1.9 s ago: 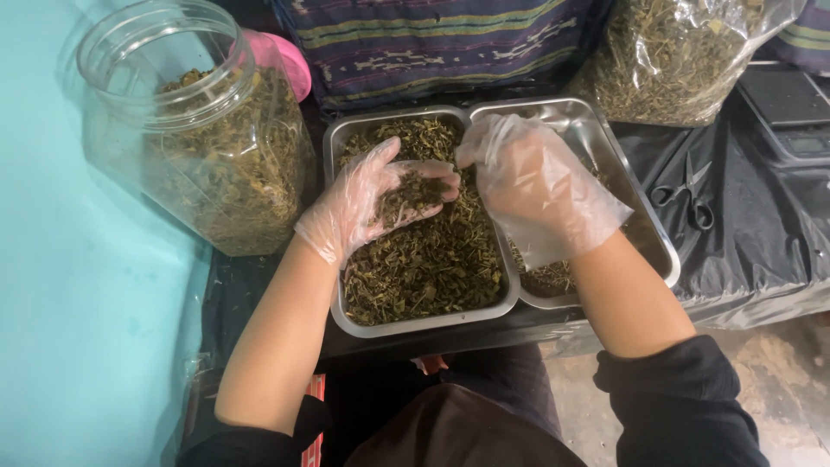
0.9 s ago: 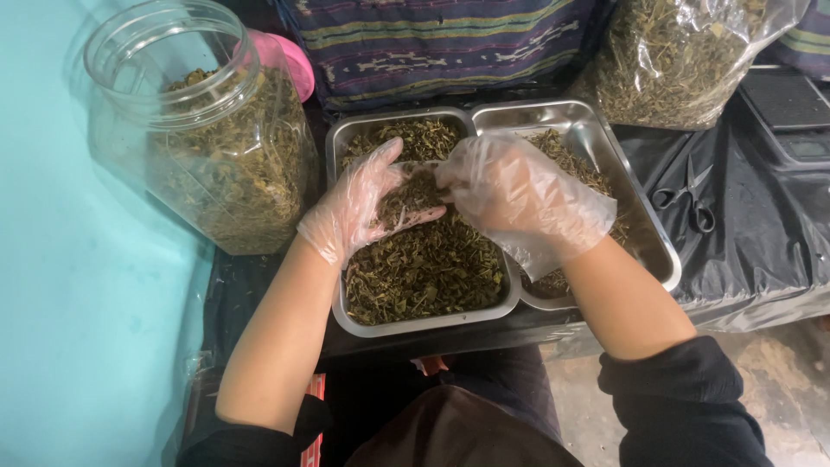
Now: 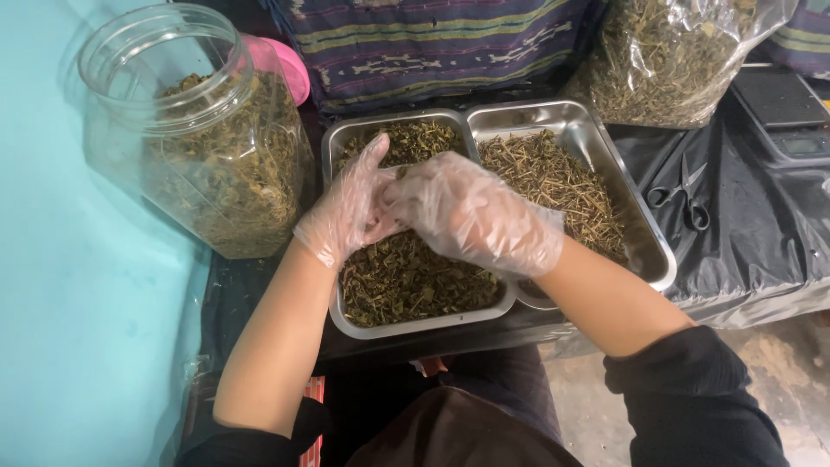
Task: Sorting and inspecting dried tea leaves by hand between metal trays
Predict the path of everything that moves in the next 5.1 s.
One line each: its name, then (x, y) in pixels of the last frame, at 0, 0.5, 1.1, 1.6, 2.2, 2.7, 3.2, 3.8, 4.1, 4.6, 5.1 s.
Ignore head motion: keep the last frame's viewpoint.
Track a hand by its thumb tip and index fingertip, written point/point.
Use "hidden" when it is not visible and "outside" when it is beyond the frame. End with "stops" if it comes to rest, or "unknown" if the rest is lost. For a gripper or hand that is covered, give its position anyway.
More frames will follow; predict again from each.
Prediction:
left hand: (379, 140)/(427, 179) (387, 127)/(442, 172) (398, 127)/(427, 169) (394, 127)/(437, 170) (398, 122)/(440, 168) (393, 125)/(439, 166) (387, 136)/(431, 171) (395, 129)/(446, 170) (387, 131)/(445, 162) (378, 130)/(377, 153) (344, 22)/(329, 80)
right hand: (408, 204)/(398, 213) (446, 162)/(435, 166) (443, 191)/(429, 187) (436, 193)/(430, 182) (430, 187)/(422, 187) (441, 186)/(430, 185) (436, 211)/(432, 204) (457, 202)/(456, 180) (488, 195)/(519, 182) (441, 242)/(472, 260) (447, 245)/(484, 239)

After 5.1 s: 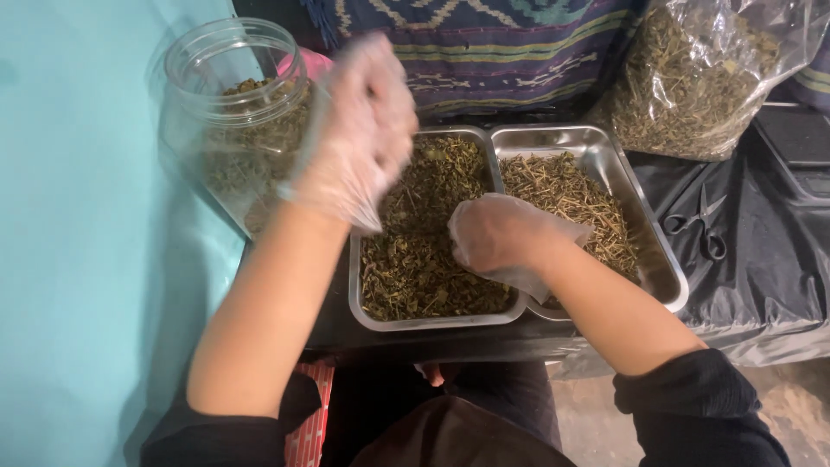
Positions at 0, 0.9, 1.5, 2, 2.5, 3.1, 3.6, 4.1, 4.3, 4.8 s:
handful of dried tea leaves: hidden hidden hidden hidden hidden hidden hidden (462, 194) (451, 196) (436, 220)
left hand: (388, 43)/(371, 90) outside/(290, 17) unknown
right hand: (461, 250)/(497, 248) (481, 247)/(497, 244) (462, 265)/(482, 246) (465, 245)/(486, 252) (423, 289)/(398, 269) (457, 230)/(448, 206) (447, 238)/(442, 212) (443, 209)/(434, 197) (431, 210)/(421, 184) (470, 185)/(450, 172)

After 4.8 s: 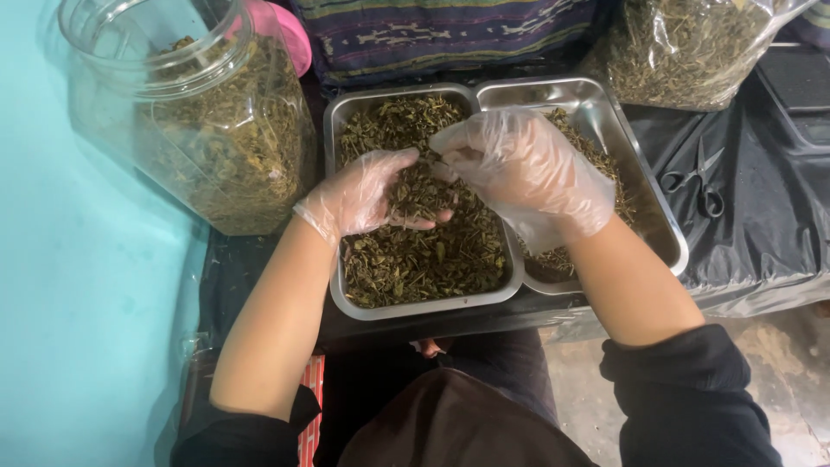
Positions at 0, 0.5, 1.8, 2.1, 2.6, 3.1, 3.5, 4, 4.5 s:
handful of dried tea leaves: (420, 192) (394, 191) (412, 194) (411, 187) (414, 185) (418, 185) (407, 186) (413, 186) (415, 187)
left hand: (422, 141)/(437, 156) (409, 155)/(419, 160) (437, 166)/(454, 166) (418, 139)/(437, 153) (413, 140)/(420, 151) (418, 141)/(446, 164) (422, 136)/(427, 149) (413, 136)/(411, 147) (417, 141)/(424, 152)
right hand: (458, 151)/(434, 136) (412, 230)/(393, 218) (450, 198)/(431, 187) (446, 192)/(435, 188) (447, 194)/(443, 193) (524, 136)/(492, 134) (430, 198)/(420, 192) (455, 195)/(444, 181) (467, 190)/(451, 184)

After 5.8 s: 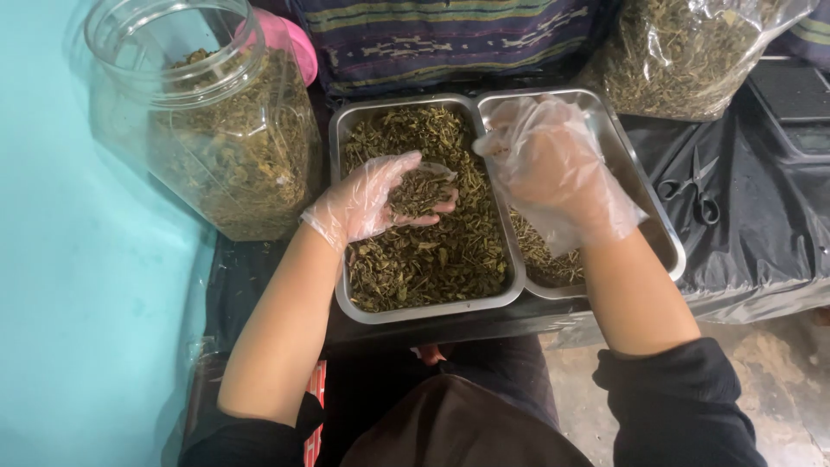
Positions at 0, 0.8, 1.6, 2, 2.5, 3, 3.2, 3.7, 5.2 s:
left hand: (420, 149)/(419, 158) (423, 136)/(427, 156) (428, 141)/(430, 156) (429, 137)/(433, 155) (424, 143)/(420, 155) (430, 139)/(438, 158) (428, 140)/(431, 156) (428, 131)/(432, 153) (414, 132)/(450, 177)
right hand: (496, 156)/(486, 146) (427, 192)/(437, 193) (432, 192)/(428, 191) (495, 152)/(504, 153) (457, 179)/(440, 179) (459, 172)/(452, 180) (448, 181)/(440, 184) (436, 189)/(422, 179) (445, 158)/(437, 175)

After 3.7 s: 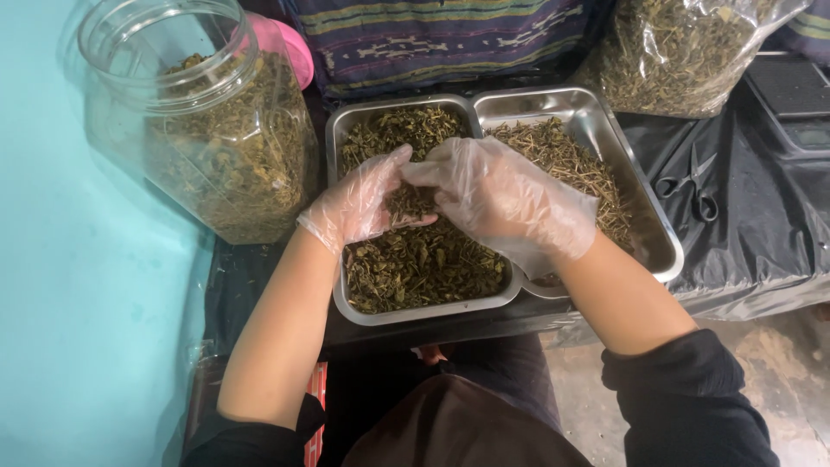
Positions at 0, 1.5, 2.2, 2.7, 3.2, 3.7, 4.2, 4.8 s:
left hand: (423, 133)/(429, 155) (409, 135)/(446, 178) (423, 119)/(454, 162) (408, 139)/(449, 176) (398, 138)/(436, 176) (396, 143)/(436, 177) (396, 146)/(434, 178) (400, 132)/(445, 169)
right hand: (432, 191)/(418, 181) (440, 160)/(433, 177) (441, 193)/(439, 205) (495, 153)/(473, 132) (413, 218)/(393, 214) (403, 215)/(390, 211) (399, 212)/(393, 209) (410, 204)/(412, 201)

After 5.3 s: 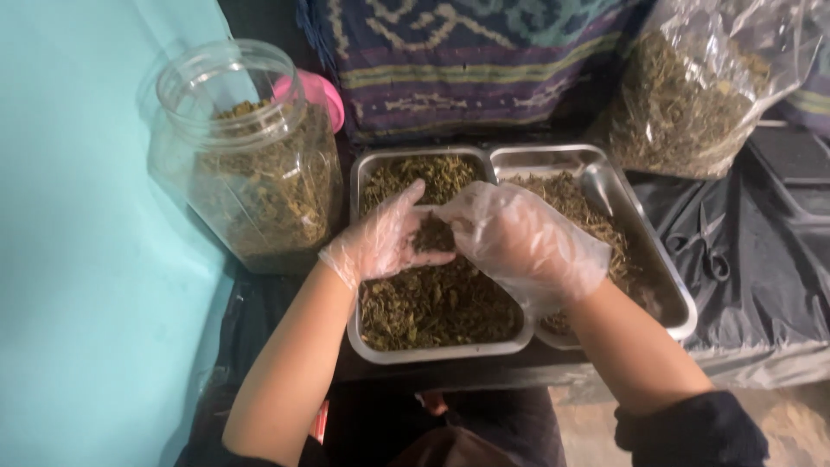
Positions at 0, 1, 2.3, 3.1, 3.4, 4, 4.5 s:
handful of dried tea leaves: (433, 235) (431, 242) (409, 212) (419, 220) (420, 225) (418, 238) (423, 238)
left hand: (420, 172)/(460, 210) (429, 175)/(466, 210) (412, 175)/(420, 191) (404, 165)/(458, 186) (406, 167)/(465, 196) (413, 175)/(463, 209) (414, 172)/(465, 210)
right hand: (447, 228)/(456, 224) (436, 237)/(422, 212) (424, 250)/(426, 240) (484, 184)/(488, 186) (533, 185)/(549, 195) (438, 238)/(427, 235) (473, 211)/(460, 197)

